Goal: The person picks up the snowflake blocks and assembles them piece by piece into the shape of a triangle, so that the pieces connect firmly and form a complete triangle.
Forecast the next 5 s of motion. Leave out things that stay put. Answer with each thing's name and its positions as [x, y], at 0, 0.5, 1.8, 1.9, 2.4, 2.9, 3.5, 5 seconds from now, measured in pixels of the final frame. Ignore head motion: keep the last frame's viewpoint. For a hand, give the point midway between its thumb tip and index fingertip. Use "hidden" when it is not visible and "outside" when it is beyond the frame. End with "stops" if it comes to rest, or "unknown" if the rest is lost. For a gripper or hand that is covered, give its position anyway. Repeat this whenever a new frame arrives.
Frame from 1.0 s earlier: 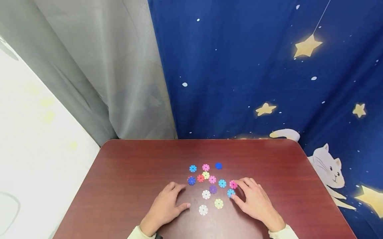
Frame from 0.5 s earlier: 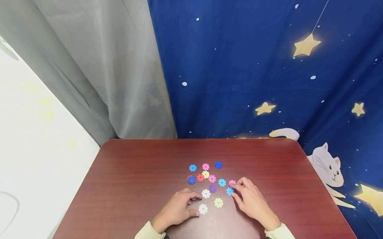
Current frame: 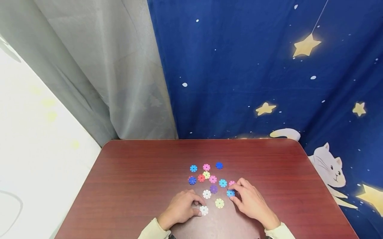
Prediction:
white snowflake block: [203, 210] [203, 211] [201, 205] [202, 203] [205, 202] [207, 201] [209, 203] [205, 195]
light blue snowflake block: [230, 193] [231, 193] [225, 195] [224, 195] [216, 200] [214, 201] [214, 202] [210, 194]
left hand: [201, 212] [201, 213] [199, 206] [198, 204] [203, 202] [205, 202] [205, 203] [201, 195]
right hand: [226, 195] [226, 195] [221, 197] [219, 196] [213, 202] [210, 204] [210, 206] [215, 197]

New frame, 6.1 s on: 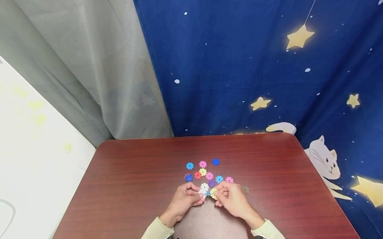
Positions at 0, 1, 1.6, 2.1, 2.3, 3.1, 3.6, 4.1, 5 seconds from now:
white snowflake block: [203, 194] [200, 191] [199, 191] [199, 190] [199, 190] [199, 190] [199, 191] [195, 191] [195, 190]
light blue snowflake block: [208, 193] [205, 193] [205, 192] [205, 191] [205, 191] [205, 191] [205, 192] [201, 191] [201, 190]
yellow snowflake block: [214, 193] [212, 193] [212, 191] [212, 190] [212, 189] [211, 190] [211, 191] [207, 190] [207, 188]
pink snowflake block: [229, 180] [229, 180] [224, 184] [219, 190] [219, 188] [217, 189] [217, 190] [214, 189] [214, 188]
right hand: [210, 194] [225, 180] [221, 184] [216, 190] [216, 189] [214, 191] [213, 192] [213, 186] [213, 187]

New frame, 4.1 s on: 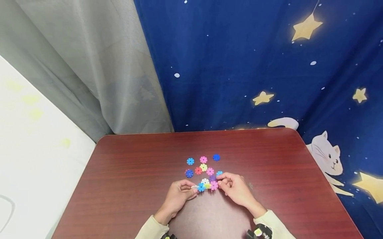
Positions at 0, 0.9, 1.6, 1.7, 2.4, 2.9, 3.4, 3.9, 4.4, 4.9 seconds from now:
white snowflake block: [196, 187] [195, 187] [194, 184] [194, 184] [194, 185] [195, 186] [193, 181] [187, 173] [185, 165] [182, 163]
light blue snowflake block: [201, 187] [201, 186] [200, 184] [200, 184] [200, 185] [201, 187] [200, 181] [193, 176] [188, 170] [185, 168]
yellow snowflake block: [208, 186] [208, 185] [207, 184] [207, 184] [206, 185] [208, 186] [206, 182] [198, 179] [193, 173] [189, 172]
pink snowflake block: [214, 185] [214, 184] [213, 183] [213, 183] [213, 184] [214, 186] [213, 183] [204, 183] [198, 179] [192, 178]
purple snowflake block: [213, 179] [217, 180] [220, 182] [220, 182] [218, 182] [218, 183] [218, 181] [209, 184] [203, 183] [197, 182]
left hand: [194, 190] [194, 188] [193, 187] [193, 186] [193, 188] [193, 189] [195, 186] [203, 188] [196, 183] [191, 185]
right hand: [214, 182] [214, 183] [217, 183] [216, 183] [214, 184] [213, 184] [215, 183] [206, 186] [204, 183] [201, 185]

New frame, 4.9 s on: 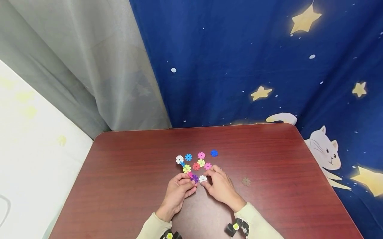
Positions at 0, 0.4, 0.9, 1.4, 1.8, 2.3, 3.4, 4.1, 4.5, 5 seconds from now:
white snowflake block: [180, 159] [182, 158] [186, 158] [195, 158] [195, 158] [196, 158] [193, 158] stops
light blue snowflake block: [183, 165] [185, 163] [188, 163] [196, 163] [196, 164] [197, 164] [193, 163] stops
yellow snowflake block: [187, 169] [188, 168] [190, 168] [196, 169] [196, 169] [197, 170] [195, 168] stops
light blue snowflake block: [218, 170] [218, 170] [218, 170] [218, 170] [218, 170] [218, 170] [218, 170] [212, 174] [209, 178] [207, 180]
right hand: [199, 181] [200, 182] [200, 180] [199, 180] [199, 181] [199, 183] [211, 168] [208, 174] [204, 178] [202, 179]

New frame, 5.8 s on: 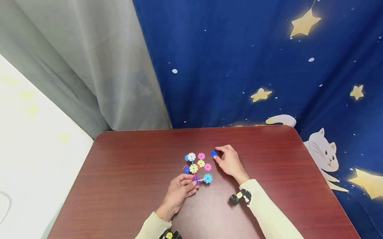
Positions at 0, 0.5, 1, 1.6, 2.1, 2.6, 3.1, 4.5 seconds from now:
dark blue snowflake block: [214, 153] [213, 158] [213, 167] [213, 172] [213, 174] stops
brown snowflake block: [246, 182] [246, 182] [246, 182] [246, 182] [246, 182] [246, 182] hidden [229, 177]
right hand: [211, 153] [210, 158] [209, 170] [208, 174] [208, 176] [206, 178] [217, 175] [226, 176]

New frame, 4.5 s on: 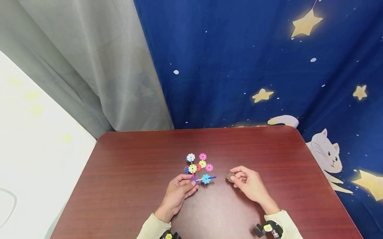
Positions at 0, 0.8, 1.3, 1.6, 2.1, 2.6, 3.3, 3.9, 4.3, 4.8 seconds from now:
brown snowflake block: [230, 177] [221, 179] [219, 180] [218, 179] [213, 175] [213, 175] [213, 175] [212, 175] [212, 177] [212, 179]
pink snowflake block: [209, 167] [209, 167] [209, 167] [209, 167] [209, 167] [210, 167] [217, 169] [220, 173] [219, 174] [218, 177]
right hand: [227, 177] [217, 178] [215, 178] [214, 178] [212, 168] [207, 168] [213, 169] [216, 174] [215, 177] [214, 178]

